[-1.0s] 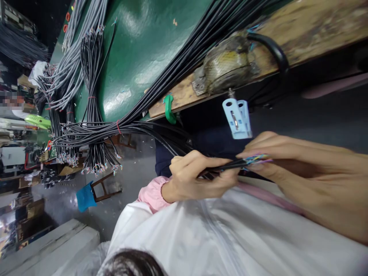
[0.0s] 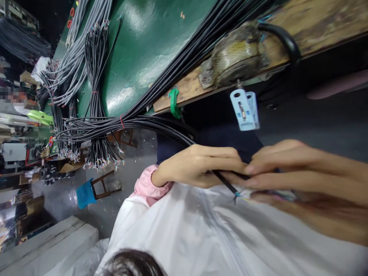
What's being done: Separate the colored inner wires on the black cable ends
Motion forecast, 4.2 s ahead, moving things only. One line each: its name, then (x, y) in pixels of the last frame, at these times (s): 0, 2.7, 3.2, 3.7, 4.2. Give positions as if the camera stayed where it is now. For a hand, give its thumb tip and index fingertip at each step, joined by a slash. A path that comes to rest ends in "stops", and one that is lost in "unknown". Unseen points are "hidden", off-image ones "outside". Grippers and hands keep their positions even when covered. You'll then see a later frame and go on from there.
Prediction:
left hand: (239, 179)/(242, 178) (245, 157)/(226, 157) (246, 151)/(237, 131) (217, 162)/(222, 162) (236, 161)/(228, 153)

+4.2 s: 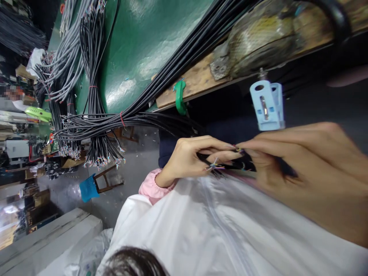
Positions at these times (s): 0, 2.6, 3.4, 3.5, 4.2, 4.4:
left hand: (249, 164)/(238, 153) (262, 166)/(236, 156) (305, 144)/(245, 151) (299, 150)/(247, 153) (242, 164)/(226, 157) (245, 168)/(227, 158)
right hand: (237, 145)/(234, 154) (290, 92)/(252, 114) unknown

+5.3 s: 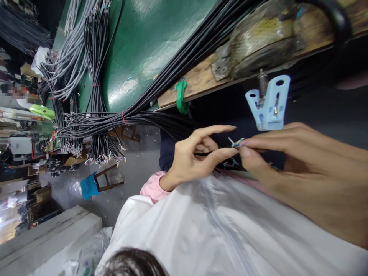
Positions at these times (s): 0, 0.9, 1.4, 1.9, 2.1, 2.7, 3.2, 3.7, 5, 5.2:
left hand: (241, 154)/(231, 137) (237, 153)/(233, 152) (221, 158)/(238, 155) (218, 167)/(224, 180) (223, 165)/(235, 174) (253, 170)/(232, 163) (291, 149)/(241, 150) (286, 164)/(238, 155) (217, 142)/(241, 135) (223, 146)/(248, 142)
right hand: (241, 144)/(241, 154) (237, 144)/(234, 154) (229, 148)/(230, 160) unknown

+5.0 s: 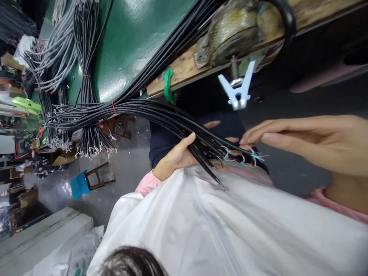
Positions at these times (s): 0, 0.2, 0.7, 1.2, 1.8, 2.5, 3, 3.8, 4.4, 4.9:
black cable bundle with red tie: (129, 106) (129, 106) (114, 112) (85, 122) (97, 76) (111, 107) (116, 107) (117, 103) stops
left hand: (199, 130)/(218, 123) (204, 132)/(224, 130) (146, 103)/(133, 94) (110, 90)/(104, 88) (131, 63)/(137, 58) (173, 149)/(162, 142) (212, 137)/(220, 136) (210, 133)/(213, 128) (210, 124)/(209, 128) (210, 126)/(207, 127)
right hand: (264, 137)/(246, 145) (258, 137)/(244, 143) (194, 143)/(195, 139) (204, 135)/(207, 142) (202, 137)/(201, 139) (200, 132)/(198, 132) (211, 118)/(211, 122) (219, 125)/(213, 127) (233, 112)/(231, 119) (230, 114)/(231, 121)

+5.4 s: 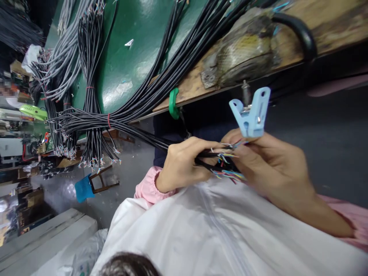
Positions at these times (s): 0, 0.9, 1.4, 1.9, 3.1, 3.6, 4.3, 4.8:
right hand: (234, 148)/(225, 150) (227, 141)/(238, 152) (235, 140)/(237, 148) (252, 141)/(255, 145) unknown

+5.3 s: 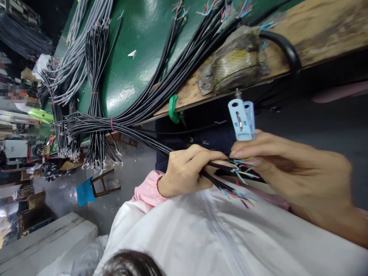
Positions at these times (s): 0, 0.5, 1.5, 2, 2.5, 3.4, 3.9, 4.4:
left hand: (211, 162)/(224, 158) (209, 160)/(223, 151) (207, 162)/(231, 157) (207, 164)/(227, 162) (206, 167)/(221, 162) (208, 165)/(220, 162) (205, 164)/(224, 162) (208, 171)/(219, 164)
right hand: (235, 157)/(227, 163) (232, 154)/(225, 157) (225, 155)/(236, 167) (221, 155)/(223, 162) (219, 163)/(219, 166) (227, 155)/(231, 165) (224, 161)/(224, 166) (220, 160)/(224, 169)

